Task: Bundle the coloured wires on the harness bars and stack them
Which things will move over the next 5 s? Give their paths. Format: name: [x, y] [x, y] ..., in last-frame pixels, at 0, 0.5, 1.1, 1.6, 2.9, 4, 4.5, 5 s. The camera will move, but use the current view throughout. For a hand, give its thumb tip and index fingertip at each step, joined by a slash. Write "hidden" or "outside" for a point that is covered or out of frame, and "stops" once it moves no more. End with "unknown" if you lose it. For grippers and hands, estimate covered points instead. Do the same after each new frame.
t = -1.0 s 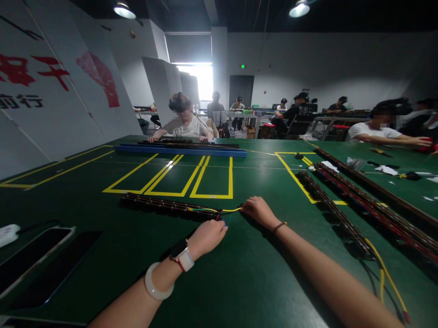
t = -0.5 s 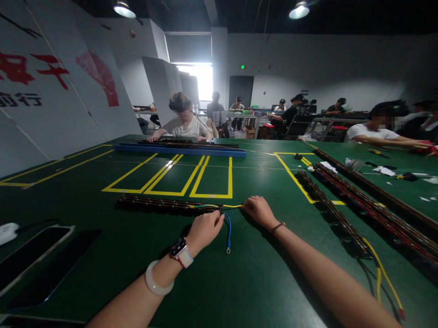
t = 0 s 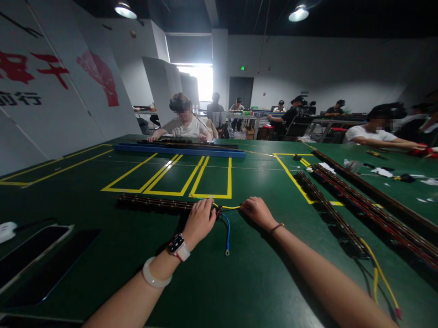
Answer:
left hand: [214, 210]/[215, 203] [232, 231]/[240, 222] [229, 221]/[229, 230] [231, 225]/[227, 229] [230, 221]/[231, 229] [231, 219]/[231, 225] [226, 216]/[235, 226] [236, 229]/[237, 230]
right hand: [241, 208]/[243, 209] [239, 210]/[239, 209] [236, 224]/[234, 211] [237, 221]/[236, 220] [244, 214]/[240, 213] [236, 234]/[228, 232] [232, 218]/[227, 215] [208, 208]/[208, 209]

